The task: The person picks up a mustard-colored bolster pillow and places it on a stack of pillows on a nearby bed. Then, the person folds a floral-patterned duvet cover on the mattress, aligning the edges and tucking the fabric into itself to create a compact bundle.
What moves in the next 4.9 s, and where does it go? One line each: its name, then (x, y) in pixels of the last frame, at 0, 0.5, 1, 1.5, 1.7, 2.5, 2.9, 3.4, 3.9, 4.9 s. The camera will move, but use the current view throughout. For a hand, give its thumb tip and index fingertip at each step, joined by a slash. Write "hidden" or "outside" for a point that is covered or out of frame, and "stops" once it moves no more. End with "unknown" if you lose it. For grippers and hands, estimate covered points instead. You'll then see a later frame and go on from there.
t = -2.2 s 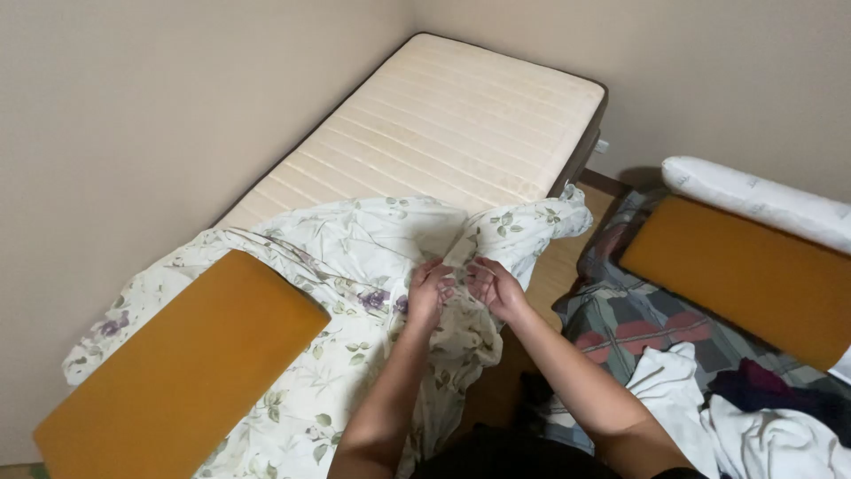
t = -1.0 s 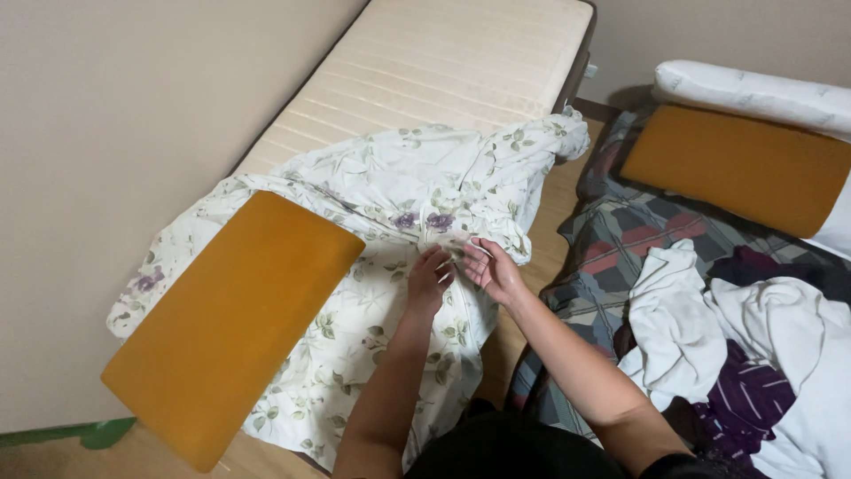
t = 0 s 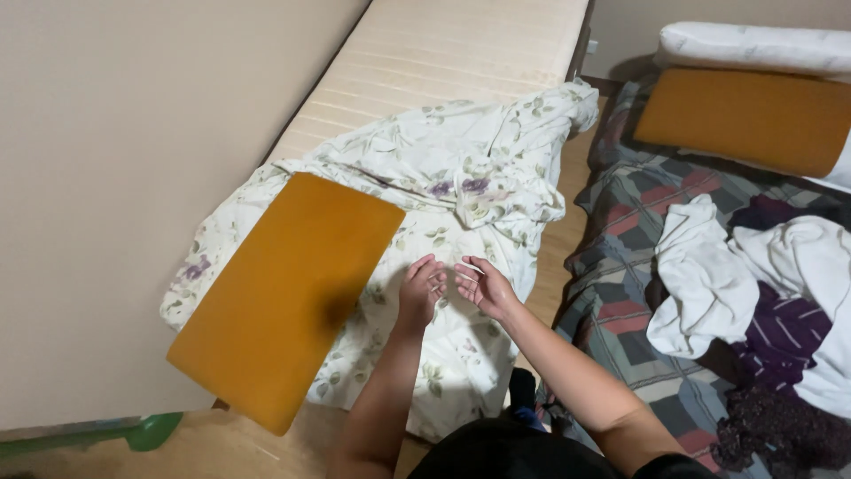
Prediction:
mustard-colored pillow: (287, 298) (287, 298) (287, 298) (287, 298) (287, 298) (287, 298) (273, 280) (311, 253) (456, 275) (612, 328)
left hand: (435, 262)/(431, 257) (385, 292)/(386, 287) (380, 285)/(386, 286) (357, 287)/(361, 289) (340, 289)/(346, 291) (303, 293)/(312, 294) (286, 316)/(291, 319) (270, 293)/(288, 305) (392, 322)/(421, 325) (564, 314)/(567, 341)
right hand: (471, 257)/(462, 258) (425, 288)/(417, 289) (424, 284)/(415, 286) (384, 279)/(379, 282) (370, 285)/(366, 287) (315, 300)/(324, 320) (272, 276)/(285, 306) (285, 249)/(300, 267) (440, 281)/(441, 305) (601, 330)/(592, 355)

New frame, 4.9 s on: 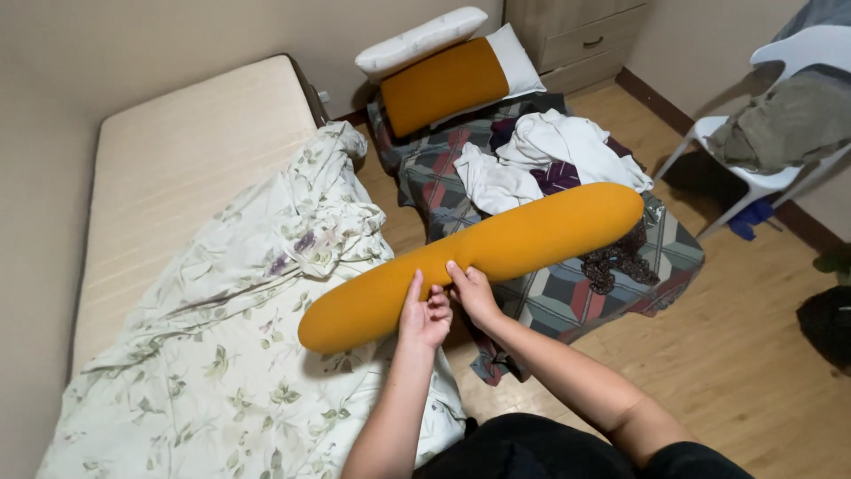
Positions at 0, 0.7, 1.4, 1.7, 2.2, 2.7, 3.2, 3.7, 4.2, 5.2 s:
mustard-colored pillow: (465, 261) (477, 201) (456, 149) (424, 124) (411, 95) (406, 42) (396, 7) outside outside (409, 11)
left hand: (418, 269)/(435, 285) (437, 216)/(452, 226) (421, 171)/(425, 175) (392, 137)/(402, 144) (367, 83)/(382, 94) (366, 43)/(376, 53) (362, 12)/(373, 17) outside outside (395, 22)/(402, 28)
right hand: (446, 259)/(454, 280) (461, 201)/(462, 218) (442, 142)/(445, 157) (412, 111)/(415, 126) (404, 85)/(409, 98) (388, 39)/(392, 54) (381, 5)/(387, 18) outside outside (407, 14)/(407, 27)

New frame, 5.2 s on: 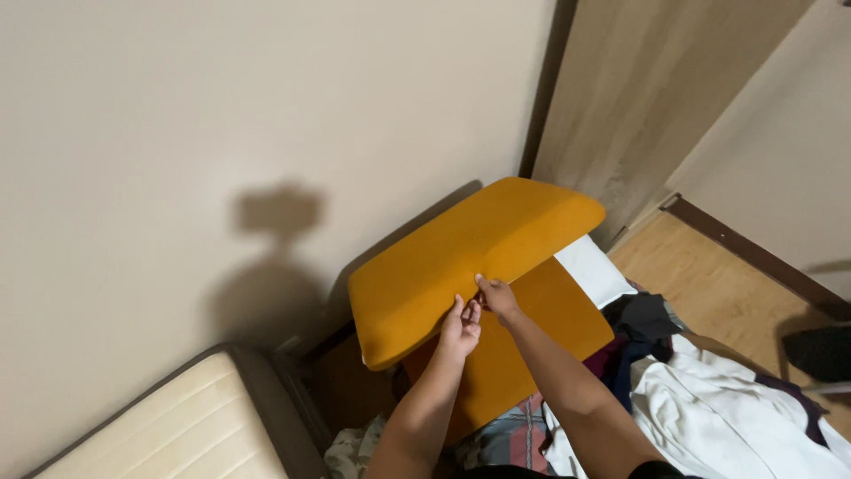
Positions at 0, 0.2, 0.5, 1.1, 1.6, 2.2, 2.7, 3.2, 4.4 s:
mustard-colored pillow: (469, 259) (471, 257) (467, 258) (488, 231) stops
floral duvet cover: (354, 452) (354, 452) (354, 452) (354, 452) (354, 452) (354, 452) (354, 452) (354, 452) outside
left hand: (458, 292)/(470, 300) (456, 287)/(470, 299) (450, 284)/(467, 297) (461, 297)/(466, 305) (459, 306)/(464, 311) (470, 426)/(469, 419) outside outside outside
right hand: (474, 276)/(477, 295) (471, 270)/(474, 289) (464, 266)/(475, 285) (483, 265)/(489, 273) (476, 290)/(473, 299) (494, 388)/(491, 397) outside outside outside

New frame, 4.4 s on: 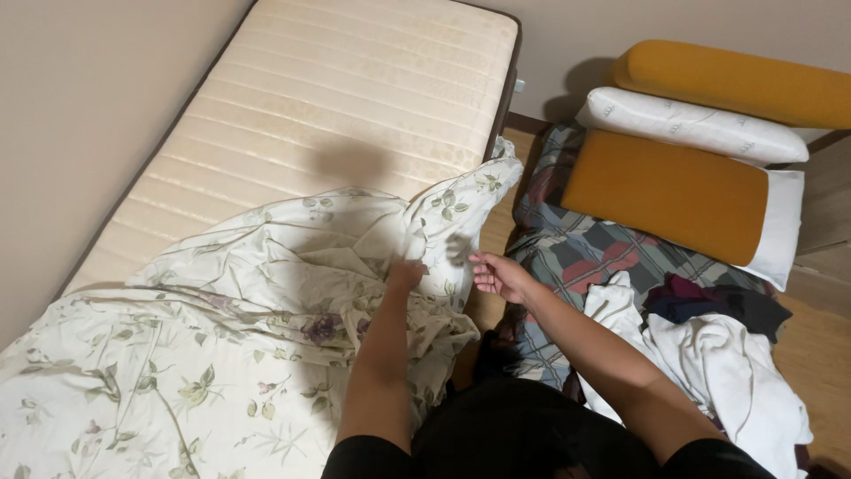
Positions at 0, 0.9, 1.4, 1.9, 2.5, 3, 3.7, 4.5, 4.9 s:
floral duvet cover: (259, 346) (246, 354) (249, 358) (257, 370) (264, 388) (255, 389) (240, 405) (249, 407) (252, 418)
left hand: (428, 256)/(426, 260) (514, 193)/(517, 205) (524, 267)/(515, 256) (577, 261)/(563, 256) (658, 298)/(646, 276) (618, 413)/(611, 374) (632, 432)/(630, 385) (586, 475)/(571, 439) (597, 430)/(569, 426)
right hand: (475, 251)/(467, 258) (472, 246)/(471, 247) (540, 194)/(542, 211) (579, 256)/(566, 240) (561, 335)/(558, 344) (621, 295)/(610, 294) (540, 418)/(543, 390) (651, 309)/(640, 325) (623, 415)/(615, 358)

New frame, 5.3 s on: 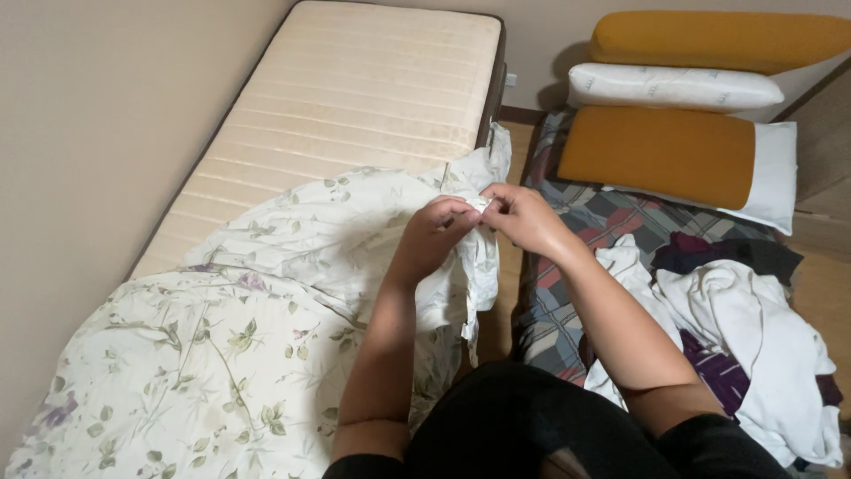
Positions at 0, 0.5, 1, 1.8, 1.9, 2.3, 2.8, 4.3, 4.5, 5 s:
floral duvet cover: (266, 319) (261, 327) (265, 339) (261, 341) (258, 339) (281, 328) (311, 303) (229, 412) (210, 437) outside
left hand: (478, 213)/(476, 215) (495, 263)/(488, 249) (446, 237)/(443, 240) (448, 175)/(448, 184) (450, 184)/(457, 199) (491, 167)/(482, 185) (488, 142)/(493, 167) (360, 358)/(379, 291) (324, 457)/(366, 361) (422, 452)/(397, 394)
right hand: (482, 217)/(477, 210) (483, 167)/(482, 172) (494, 159)/(492, 157) (457, 241)/(465, 248) (460, 231)/(463, 241) (479, 208)/(496, 190) (534, 194)/(527, 185) (427, 280)/(423, 278) (412, 317)/(409, 316) (433, 376)/(429, 375)

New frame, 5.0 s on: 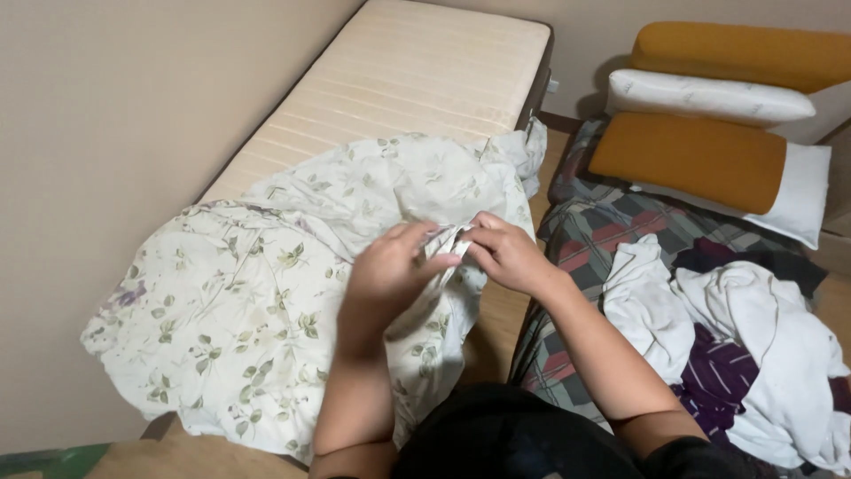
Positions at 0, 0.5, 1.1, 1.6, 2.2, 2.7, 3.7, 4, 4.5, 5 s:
floral duvet cover: (306, 279) (336, 290) (298, 290) (280, 294) (278, 316) (299, 304) (295, 305) (292, 303) (298, 305) (297, 309)
left hand: (458, 260)/(440, 233) (503, 294)/(491, 287) (470, 296)/(461, 292) (448, 300)/(447, 300) (452, 290)/(454, 285) (457, 284)/(461, 281) (407, 271)/(413, 272) (439, 313)/(424, 299) (472, 318)/(462, 306) (478, 299)/(477, 286)
right hand: (466, 246)/(462, 247) (489, 296)/(501, 303) (464, 296)/(469, 291) (475, 311)/(477, 305) (446, 339)/(439, 341) (457, 308)/(460, 298) (463, 288)/(463, 273) (471, 276)/(465, 265) (470, 288)/(461, 274) (484, 289)/(477, 281)

